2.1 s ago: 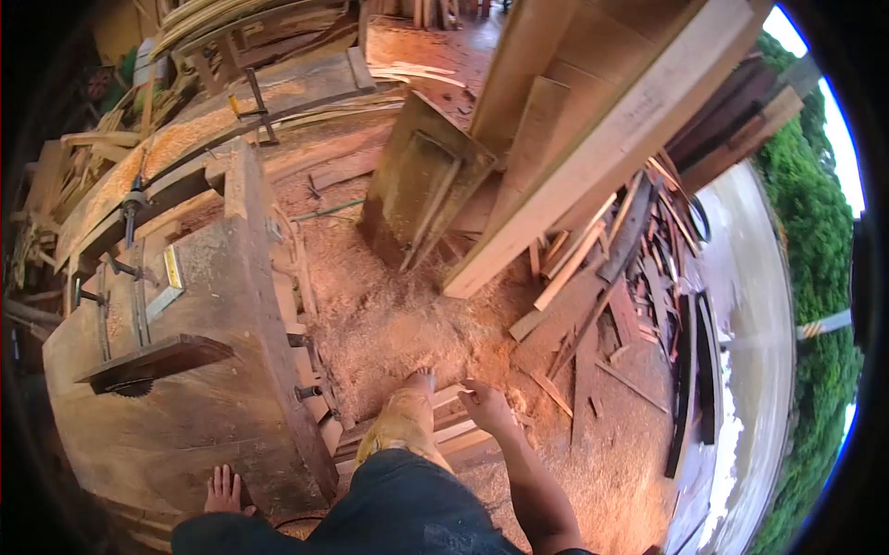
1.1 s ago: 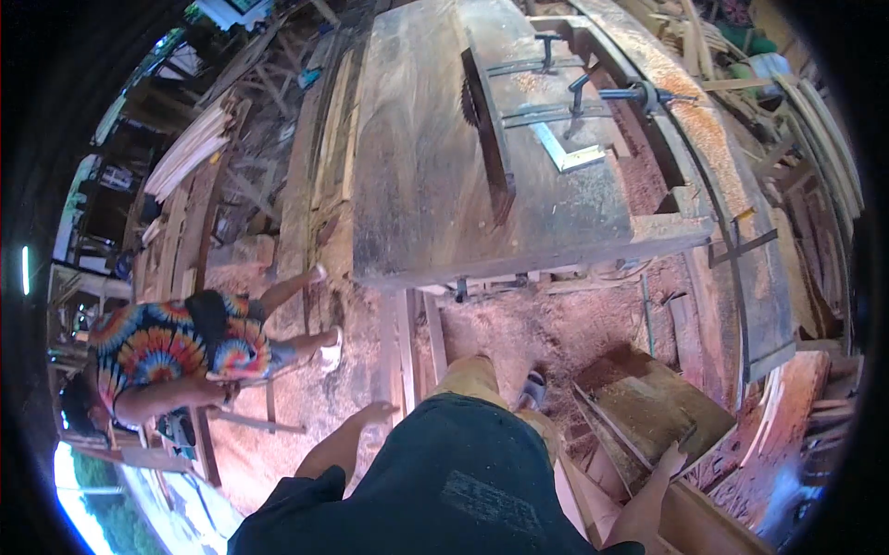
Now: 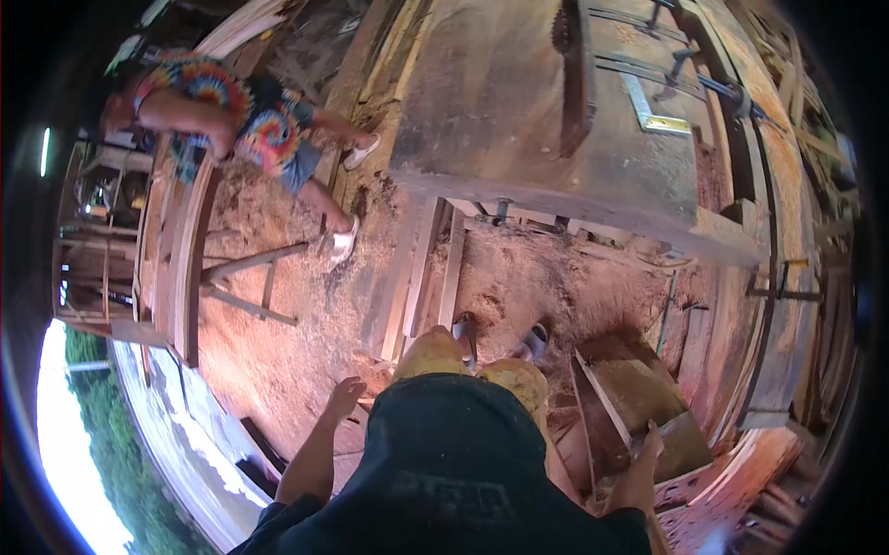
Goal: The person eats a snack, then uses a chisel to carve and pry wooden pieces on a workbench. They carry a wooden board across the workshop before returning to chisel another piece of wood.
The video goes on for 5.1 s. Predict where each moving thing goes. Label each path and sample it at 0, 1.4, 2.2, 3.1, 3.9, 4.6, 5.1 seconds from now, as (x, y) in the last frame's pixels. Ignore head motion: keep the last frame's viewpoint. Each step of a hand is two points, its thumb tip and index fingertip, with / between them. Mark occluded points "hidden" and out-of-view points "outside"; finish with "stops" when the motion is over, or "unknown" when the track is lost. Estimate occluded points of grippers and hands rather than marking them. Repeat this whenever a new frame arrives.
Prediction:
weathered wooden board with a knot hole: hidden (437, 285) (448, 116) outside outside outside outside
left hand: (363, 387)/(360, 380) (323, 243)/(346, 238) (400, 121)/(398, 109) (355, 86)/(355, 90) outside outside outside
right hand: (649, 419)/(647, 427) (570, 440)/(592, 418) (487, 267)/(491, 272) (445, 37)/(467, 51) outside outside outside

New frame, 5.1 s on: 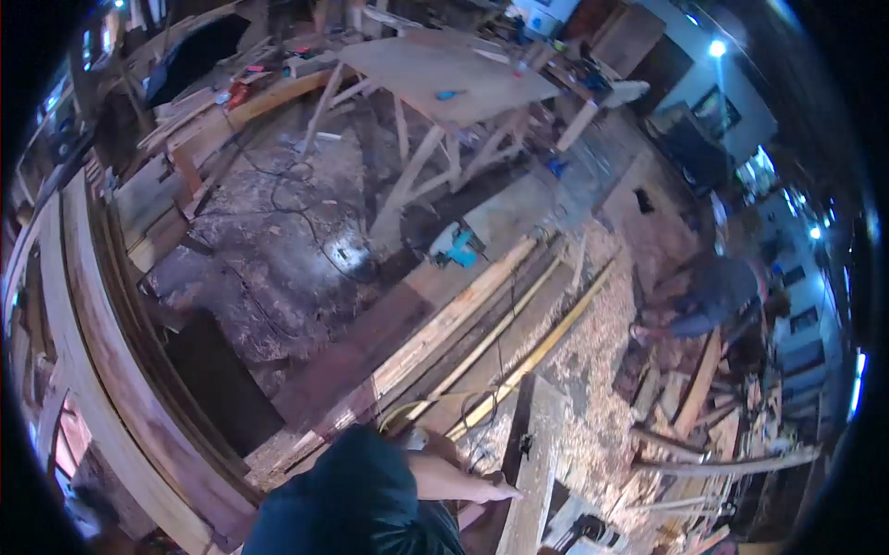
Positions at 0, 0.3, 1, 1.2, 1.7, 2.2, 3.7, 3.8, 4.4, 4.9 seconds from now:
weathered wooden board with a knot hole: (535, 472) (512, 332) (395, 120) (379, 91) (375, 66) (384, 71) (421, 71) (422, 72) (426, 74) (430, 75)
chisel with blue and black handle: (449, 94) (449, 94) (449, 94) (449, 94) (449, 94) (457, 92) (402, 112) stops
left hand: (528, 490)/(519, 481) (513, 343)/(507, 344) (380, 130)/(375, 135) (362, 99)/(359, 105) (348, 71)/(347, 74) (360, 62)/(356, 71) (433, 107)/(439, 108) stops
right hand: (544, 494)/(540, 489) (562, 401)/(552, 400) (471, 161)/(463, 171) (438, 117)/(434, 127) (414, 87)/(410, 98) (447, 94)/(455, 101) (390, 108)/(399, 116) stops

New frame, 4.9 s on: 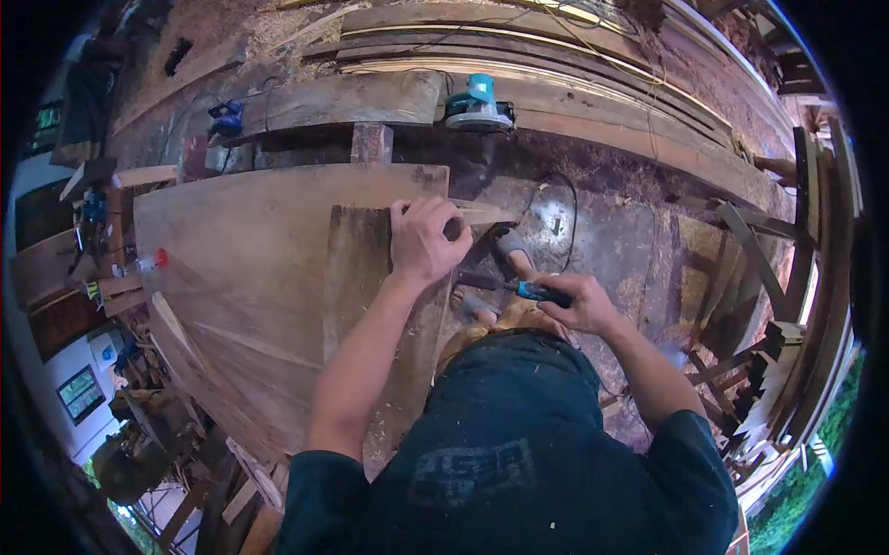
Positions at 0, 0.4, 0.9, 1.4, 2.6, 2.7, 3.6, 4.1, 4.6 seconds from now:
weathered wooden board with a knot hole: (382, 326) (383, 326) (381, 320) (383, 315) (373, 292) (376, 292) (372, 294) (360, 290) (368, 288)
right hand: (547, 309)/(540, 284) (546, 307)/(541, 283) (538, 297)/(534, 277) (522, 292)/(524, 272) (539, 293)/(552, 286) (538, 289)/(548, 283) (531, 294)/(550, 294) (517, 305)/(547, 305) (524, 309)/(549, 305)

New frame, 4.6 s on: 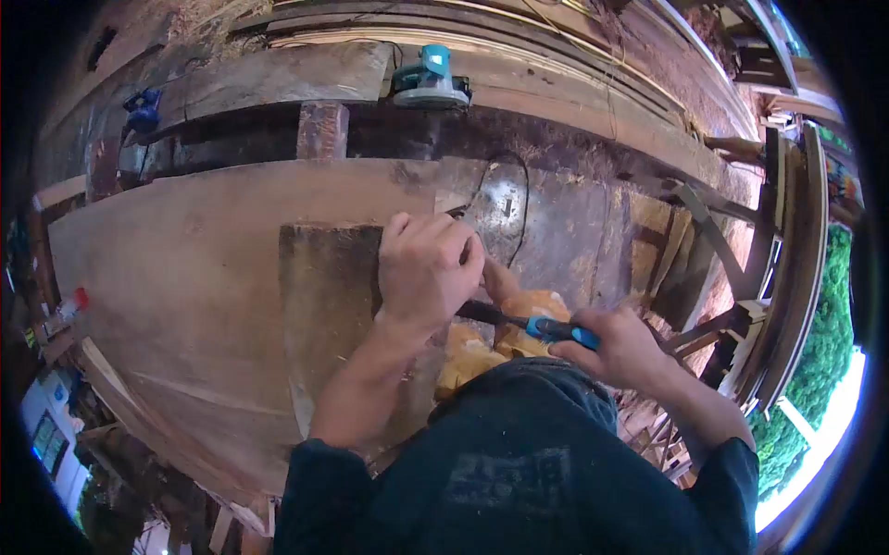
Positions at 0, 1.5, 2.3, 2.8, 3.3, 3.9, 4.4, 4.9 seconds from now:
weathered wooden board with a knot hole: (354, 347) (328, 339) (335, 339) (361, 412) (365, 403) (372, 425) (376, 431) (373, 423)
chisel with blue and black handle: (529, 325) (519, 320) (507, 307) (535, 370) (477, 455) (472, 464) (470, 467) (466, 447)
left hand: (472, 242)/(468, 240) (458, 237)/(447, 235) (454, 235)/(444, 236) (436, 326)/(421, 306) (414, 492)/(368, 487) (418, 495)/(369, 488) (418, 471)/(379, 459) (354, 482)/(320, 472)
right hand: (557, 350)/(577, 337) (546, 338)/(557, 337) (520, 328)/(529, 312) (547, 402)/(554, 386) (509, 460)/(497, 444) (498, 471)/(490, 456) (495, 476)/(490, 459) (487, 457)/(485, 441)

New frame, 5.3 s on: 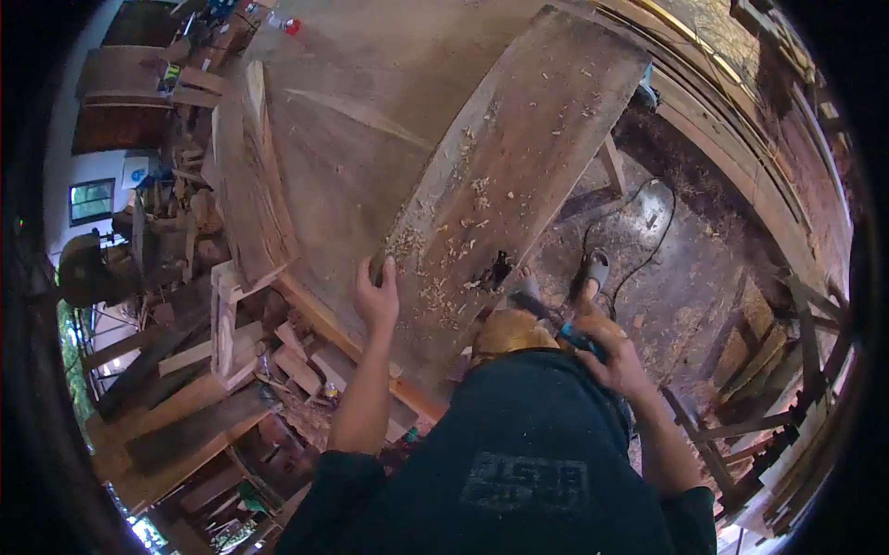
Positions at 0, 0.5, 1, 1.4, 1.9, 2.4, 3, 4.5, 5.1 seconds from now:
weathered wooden board with a knot hole: (503, 180) (504, 178) (495, 174) (493, 186) (501, 190) (499, 190) (497, 191) (504, 159) (523, 159)
chisel with blue and black handle: (561, 327) (537, 348) (547, 333) (542, 333) (519, 340) (543, 336) (516, 339) (597, 291) (603, 285)
left hand: (389, 260)/(374, 259) (395, 271)/(375, 261) (407, 280)/(383, 264) (428, 290)/(400, 261) (427, 291)/(406, 260) (426, 292)/(405, 261) (440, 304)/(413, 267) (539, 274)/(509, 195) (538, 272)/(522, 190)
right hand: (582, 354)/(584, 329) (552, 375)/(556, 353) (570, 346)/(572, 331) (580, 328)/(573, 319) (528, 366)/(540, 347) (551, 353)/(556, 337) (531, 364)/(538, 342) (618, 317)/(619, 298) (626, 310)/(624, 292)

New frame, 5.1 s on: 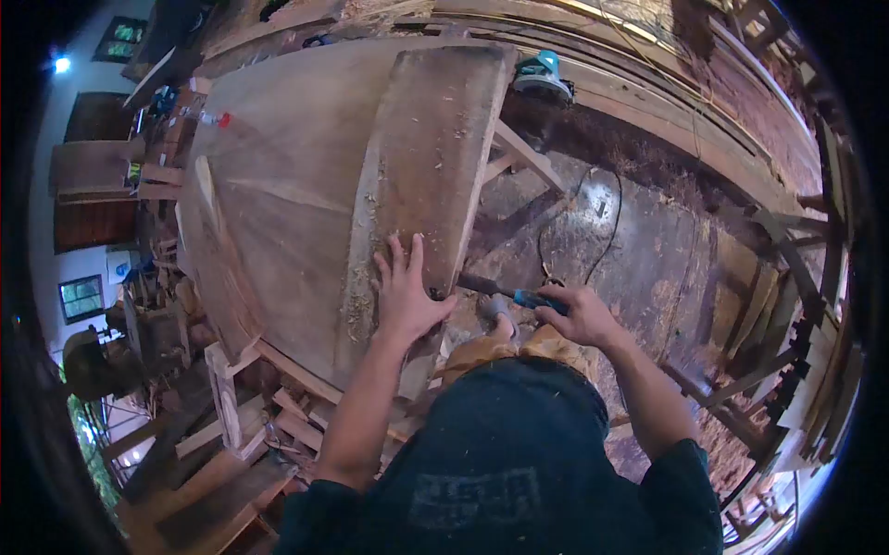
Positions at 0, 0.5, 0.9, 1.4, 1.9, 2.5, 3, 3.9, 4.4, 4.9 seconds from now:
weathered wooden board with a knot hole: (424, 201) (420, 193) (421, 187) (421, 187) (421, 187) (421, 187) (421, 187) (423, 165) (431, 181) (428, 203)
chisel with blue and black handle: (515, 296) (515, 282) (542, 288) (527, 289) (529, 292) (521, 283) (511, 289) (523, 301) (493, 284) (511, 269)
left hand: (452, 299)/(416, 234) (452, 299)/(418, 236) (522, 307)/(538, 269) (537, 309)/(540, 286) (530, 305)/(528, 288) (476, 243)/(470, 245) (458, 210)/(451, 217) (368, 152)/(353, 149) (372, 146)/(361, 145) (349, 288)/(345, 289)
right hand: (543, 312)/(541, 296) (541, 300)/(542, 286) (572, 258)/(557, 264) (630, 261)/(587, 254) (556, 252)/(542, 260) (500, 296)/(522, 299) (511, 295)/(533, 299) (519, 306)/(538, 310) (486, 283)/(521, 297) (525, 285)/(540, 278)

